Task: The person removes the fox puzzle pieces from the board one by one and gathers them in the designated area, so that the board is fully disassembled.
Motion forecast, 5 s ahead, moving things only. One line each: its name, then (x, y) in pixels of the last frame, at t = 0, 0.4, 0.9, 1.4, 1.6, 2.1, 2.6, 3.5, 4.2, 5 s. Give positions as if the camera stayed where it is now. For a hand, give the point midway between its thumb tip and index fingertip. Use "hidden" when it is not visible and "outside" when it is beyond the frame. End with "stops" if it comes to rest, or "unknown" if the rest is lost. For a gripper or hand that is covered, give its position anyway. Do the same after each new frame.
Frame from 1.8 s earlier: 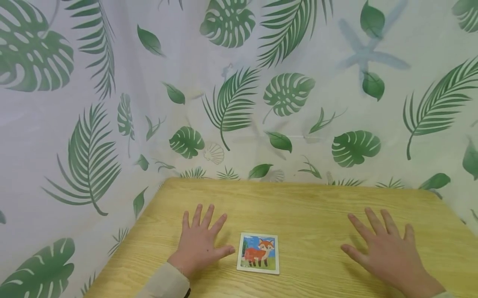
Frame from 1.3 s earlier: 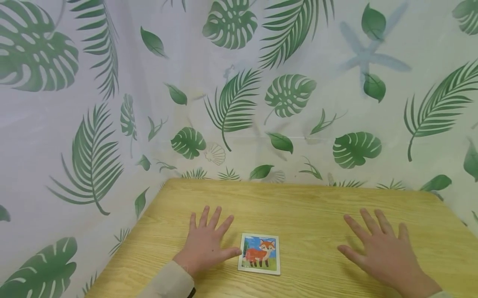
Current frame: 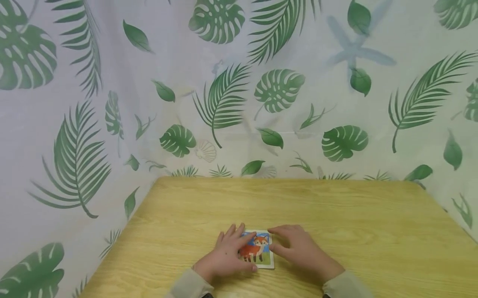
fox head puzzle piece: (264, 238) (264, 238) (264, 238) (263, 239) (264, 239) (265, 239) (265, 238) (264, 239) (264, 238) (286, 235)
right hand: (273, 230) (269, 232) (269, 233) (267, 231) (268, 231) (268, 231) (266, 230) (266, 233) (268, 230) (289, 222)

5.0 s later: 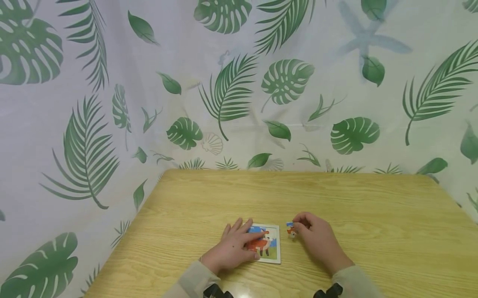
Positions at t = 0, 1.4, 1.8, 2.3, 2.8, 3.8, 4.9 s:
fox head puzzle piece: (292, 229) (347, 232) stops
right hand: (295, 216) (346, 218) (342, 221) (340, 222) (340, 223) (341, 219) (308, 217)

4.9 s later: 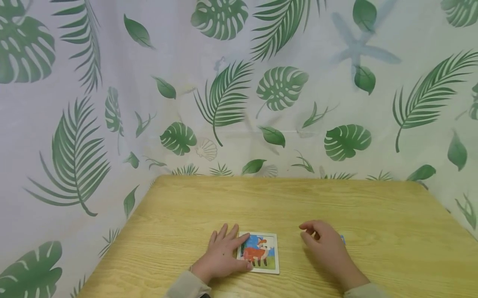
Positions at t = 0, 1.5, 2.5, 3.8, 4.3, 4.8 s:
blue sky puzzle piece with fox ear: (258, 240) (258, 240) (257, 239) (257, 237) (281, 226) (310, 224)
right hand: (303, 223) (267, 234) (262, 234) (263, 229) (284, 219) (313, 216)

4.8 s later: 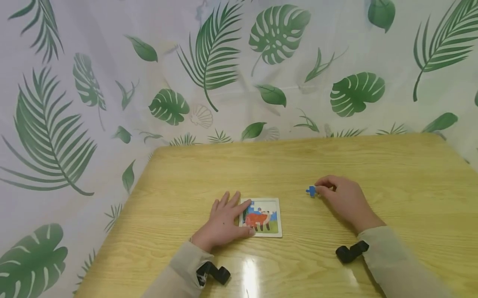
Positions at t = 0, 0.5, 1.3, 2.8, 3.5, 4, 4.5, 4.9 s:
blue sky puzzle piece with fox ear: (313, 191) (320, 196) (320, 201) stops
right hand: (316, 183) (322, 187) (321, 191) (318, 183) (270, 197) (261, 203) (257, 204) (256, 205)

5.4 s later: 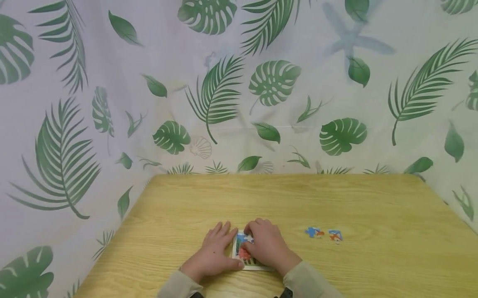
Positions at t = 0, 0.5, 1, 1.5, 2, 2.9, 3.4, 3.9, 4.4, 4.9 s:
blue corner puzzle piece with cloud: (242, 238) (241, 236) (242, 236) (246, 235) (264, 230) (286, 229) (285, 231) (283, 227) stops
right hand: (251, 231) (250, 230) (249, 227) (253, 222) (270, 218) (289, 217) (290, 219) (277, 220) (269, 231) (269, 239)

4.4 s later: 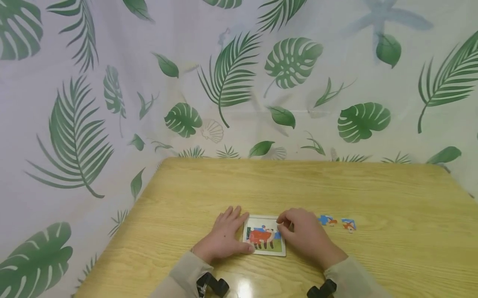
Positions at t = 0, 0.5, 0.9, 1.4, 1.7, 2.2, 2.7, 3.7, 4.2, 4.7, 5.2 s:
fox chest puzzle piece: (276, 235) (276, 235) (275, 236) (276, 234) (275, 235) (281, 232) (322, 234) (351, 242) (351, 243) (352, 243) hidden
right hand: (281, 218) (280, 227) (281, 227) (281, 227) (282, 226) (289, 221) (325, 222) (348, 229) (349, 224) (349, 219) (325, 219)

